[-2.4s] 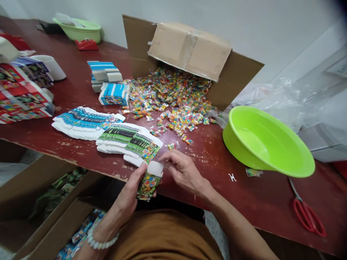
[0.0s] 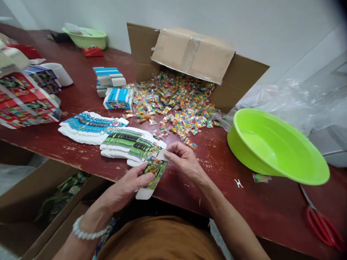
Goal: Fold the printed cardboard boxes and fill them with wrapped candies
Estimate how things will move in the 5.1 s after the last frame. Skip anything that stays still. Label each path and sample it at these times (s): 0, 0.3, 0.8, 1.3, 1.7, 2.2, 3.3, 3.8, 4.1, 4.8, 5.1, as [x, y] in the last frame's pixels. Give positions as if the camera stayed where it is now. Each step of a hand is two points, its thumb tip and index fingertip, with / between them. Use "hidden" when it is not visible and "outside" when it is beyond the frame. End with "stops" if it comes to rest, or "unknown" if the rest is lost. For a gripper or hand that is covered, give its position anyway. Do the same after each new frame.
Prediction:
green printed candy box: [154, 173] [157, 184] [155, 180] [161, 179] [162, 187] [158, 187] [148, 175] [158, 180] [163, 188] [159, 187] [158, 186]
left hand: [155, 171]/[159, 162] [157, 192]/[168, 186] [169, 177]/[167, 178] [167, 178]/[155, 162] [165, 175]/[155, 163] [156, 166]/[169, 172] [152, 168]/[144, 155] [159, 183]/[150, 168] [175, 190]/[172, 175] [164, 166]/[167, 166] [152, 160]/[167, 162]
right hand: [164, 153]/[166, 153] [164, 162]/[163, 155] [163, 172]/[159, 166] [166, 166]/[167, 163] [162, 170]/[166, 166] [160, 172]/[162, 170] [177, 153]/[178, 154] [175, 173]/[171, 176] [171, 169]/[165, 163] [165, 173]/[165, 173] [162, 172]/[162, 173]

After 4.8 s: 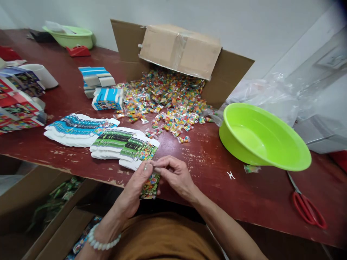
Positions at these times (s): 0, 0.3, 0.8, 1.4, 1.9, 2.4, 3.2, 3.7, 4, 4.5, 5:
green printed candy box: [150, 184] [149, 184] [134, 183] hidden hidden hidden hidden hidden hidden hidden hidden
green printed candy box: [145, 152] [145, 152] [145, 152] [144, 153] [158, 180] [157, 175] [158, 189] [158, 172] [155, 172] [155, 183] [149, 184]
left hand: [154, 163]/[158, 164] [142, 158]/[159, 160] [142, 166]/[144, 155] [118, 161]/[106, 148] [157, 189]/[169, 180] [154, 182]/[169, 175] [167, 197]/[166, 205] [165, 173]/[154, 159] [162, 174]/[141, 154] [156, 171]/[152, 166] [150, 163]/[159, 162]
right hand: [155, 171]/[156, 170] [152, 170]/[153, 170] [149, 173]/[146, 167] [154, 146]/[160, 144] [158, 162]/[157, 158] [158, 171]/[161, 152] [162, 187]/[163, 173] [163, 163]/[162, 167] [159, 166]/[159, 154] [156, 166]/[158, 159] [154, 167]/[155, 171]

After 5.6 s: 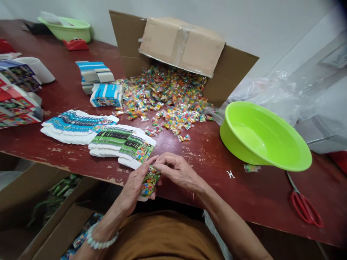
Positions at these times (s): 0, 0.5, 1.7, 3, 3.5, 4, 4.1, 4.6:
green printed candy box: [149, 182] [148, 196] [151, 182] [142, 183] hidden hidden hidden hidden
left hand: [150, 162]/[158, 158] [155, 191]/[151, 180] [152, 165]/[161, 167] [141, 164]/[148, 157] unknown
right hand: [153, 171]/[156, 175] [182, 138]/[186, 135] [158, 165]/[155, 155] [146, 178]/[147, 168] [145, 152]/[154, 140] [150, 149]/[154, 144] [146, 151]/[153, 143] [147, 152]/[153, 145]

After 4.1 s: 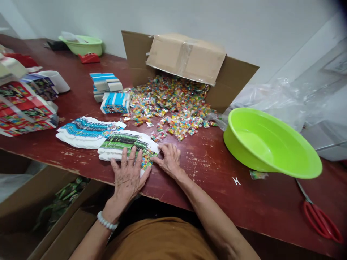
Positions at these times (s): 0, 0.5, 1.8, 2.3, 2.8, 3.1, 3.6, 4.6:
green printed candy box: [147, 160] [148, 160] [162, 199] [158, 221] [148, 167] [147, 176] [141, 190] [148, 188]
left hand: [148, 165]/[142, 150] [148, 166]/[141, 150] [172, 220]/[169, 204] [184, 238]/[178, 205] unknown

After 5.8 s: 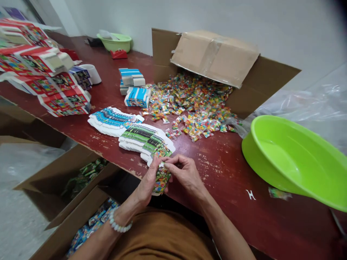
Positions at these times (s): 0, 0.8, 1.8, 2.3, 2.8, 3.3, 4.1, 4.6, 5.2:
green printed candy box: [160, 180] [162, 180] [135, 224] [163, 178] [163, 184] [162, 182] [155, 182] hidden hidden
green printed candy box: [162, 152] [162, 152] [162, 152] [162, 152] [162, 152] [162, 152] [162, 152] [160, 156] [161, 191]
wrapped colorful candy: hidden hidden [193, 137] [183, 155] hidden hidden hidden hidden hidden
left hand: [158, 155]/[171, 158] [161, 153]/[172, 158] [133, 226]/[141, 211] [171, 178]/[172, 167] [171, 174]/[173, 164] [166, 160]/[172, 162] [163, 161]/[167, 155] [126, 155]/[116, 142] [166, 183]/[175, 181]
right hand: [164, 165]/[167, 167] [165, 166]/[168, 169] [194, 139]/[192, 139] [187, 145]/[186, 143] [173, 163]/[170, 164] [168, 168]/[164, 167] [160, 175]/[160, 170] [163, 153]/[174, 148] [170, 165]/[172, 164]

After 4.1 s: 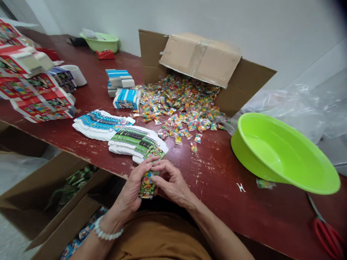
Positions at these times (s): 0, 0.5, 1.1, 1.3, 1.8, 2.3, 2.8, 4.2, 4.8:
green printed candy box: [155, 154] [153, 157] [153, 192] [155, 190] [160, 180] [158, 179] [161, 183] [163, 181] [161, 179]
left hand: [156, 162]/[159, 156] [117, 159]/[105, 146] [159, 183]/[169, 181] [163, 190]/[169, 189] [168, 183]/[172, 191] [169, 186]/[170, 180] [173, 193]/[177, 185] [164, 167]/[160, 167] [161, 161]/[168, 161]
right hand: [153, 176]/[152, 171] [156, 154]/[167, 148] [162, 165]/[164, 164] [163, 165]/[163, 161] [167, 164]/[170, 152] [167, 175]/[164, 173] [170, 187]/[167, 185] [166, 164]/[168, 160] [164, 165]/[165, 164]

